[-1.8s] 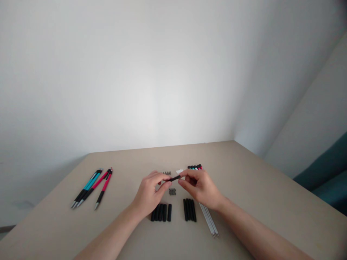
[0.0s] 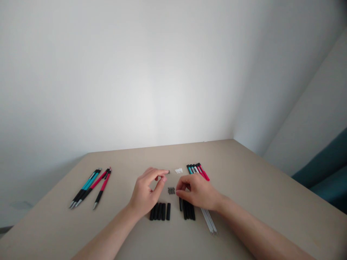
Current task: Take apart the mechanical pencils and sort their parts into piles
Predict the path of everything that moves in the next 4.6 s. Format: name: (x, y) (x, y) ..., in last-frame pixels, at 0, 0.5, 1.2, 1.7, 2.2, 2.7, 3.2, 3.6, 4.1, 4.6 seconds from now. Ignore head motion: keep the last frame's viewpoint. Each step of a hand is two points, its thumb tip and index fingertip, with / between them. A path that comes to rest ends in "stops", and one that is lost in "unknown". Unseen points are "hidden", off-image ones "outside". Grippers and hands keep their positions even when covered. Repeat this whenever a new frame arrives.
thin black tube: (181, 204) (181, 209) (182, 211) (183, 212) hidden hidden hidden hidden hidden (183, 209)
left hand: (164, 179)/(169, 175) (164, 178)/(168, 175) (163, 178)/(168, 175) (160, 180)/(160, 186) (157, 190)/(151, 201) (153, 194)/(151, 204) (152, 195)/(150, 204) (151, 192)/(148, 202) (136, 171)/(135, 175) (122, 177)/(129, 170)
right hand: (179, 192)/(178, 194) (180, 196)/(178, 197) (180, 203)/(179, 203) (179, 203)/(177, 203) (171, 222)/(172, 214) (168, 221)/(169, 215) (166, 222)/(168, 215) (166, 222)/(167, 215) (166, 210)/(169, 206) (186, 167)/(191, 178)

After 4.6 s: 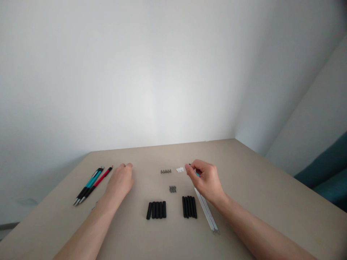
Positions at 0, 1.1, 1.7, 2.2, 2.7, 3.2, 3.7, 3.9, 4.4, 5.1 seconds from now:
left hand: (125, 175)/(132, 168) (159, 171)/(162, 169) (163, 176)/(162, 165) (161, 174)/(162, 170) (158, 171)/(159, 172) (159, 171)/(156, 175) (160, 172)/(157, 174) (159, 171)/(155, 176) (155, 169)/(149, 185) (158, 173)/(158, 175)
right hand: (188, 166)/(192, 177) (192, 158)/(199, 173) (190, 158)/(197, 173) (186, 162)/(193, 179) (187, 161)/(195, 178) (188, 161)/(196, 177) (187, 162)/(191, 178) (187, 162)/(191, 178) (187, 166)/(190, 178) (191, 161)/(200, 176)

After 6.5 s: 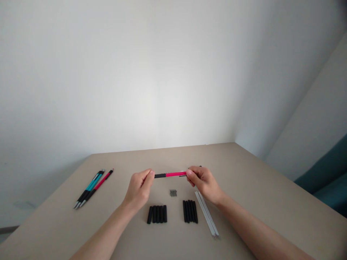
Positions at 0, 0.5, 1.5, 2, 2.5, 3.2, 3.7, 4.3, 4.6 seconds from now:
left hand: (153, 171)/(145, 186) (156, 172)/(153, 183) (152, 171)/(146, 186) (155, 170)/(152, 183) (159, 174)/(158, 175) (158, 174)/(157, 177) (159, 176)/(158, 175) (158, 174)/(157, 183) (158, 174)/(159, 175)
right hand: (186, 170)/(193, 185) (188, 166)/(197, 182) (184, 171)/(189, 183) (187, 168)/(194, 182) (190, 165)/(197, 181) stops

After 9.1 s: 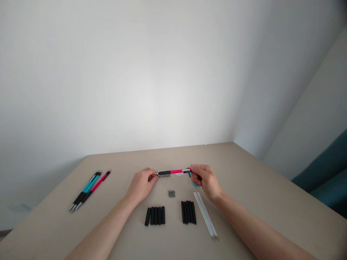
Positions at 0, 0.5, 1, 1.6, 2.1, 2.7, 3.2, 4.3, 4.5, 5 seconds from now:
left hand: (156, 176)/(159, 178) (157, 176)/(159, 177) (159, 176)/(160, 174) (158, 177)/(157, 186) (157, 176)/(154, 187) (160, 177)/(158, 184) (162, 178)/(159, 179) (161, 179)/(159, 182) (161, 177)/(158, 180) (158, 175)/(155, 185)

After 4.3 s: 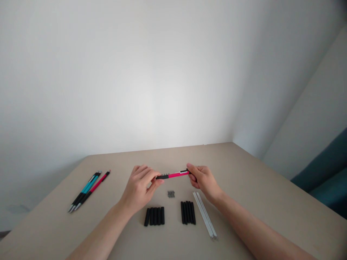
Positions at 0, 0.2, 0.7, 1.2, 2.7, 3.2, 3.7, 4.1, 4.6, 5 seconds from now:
pink mechanical pencil with black grip: (172, 176) (172, 175) (171, 175) (170, 176) (173, 179) (176, 183) (175, 187) (173, 185) (172, 182) (172, 178)
left hand: (160, 179)/(158, 182) (160, 178)/(157, 181) (157, 175)/(155, 185) (157, 176)/(158, 180) (162, 180)/(162, 179) (162, 184)/(161, 180) (167, 188)/(168, 185) (163, 183)/(163, 190) (163, 182)/(165, 182) (161, 180)/(165, 179)
right hand: (187, 163)/(195, 180) (187, 164)/(195, 180) (187, 165)/(193, 184) (184, 166)/(188, 185) (181, 178)/(183, 188) (181, 178)/(187, 193) (179, 181)/(186, 195) (177, 182)/(182, 196) (180, 178)/(181, 190) (182, 174)/(182, 182)

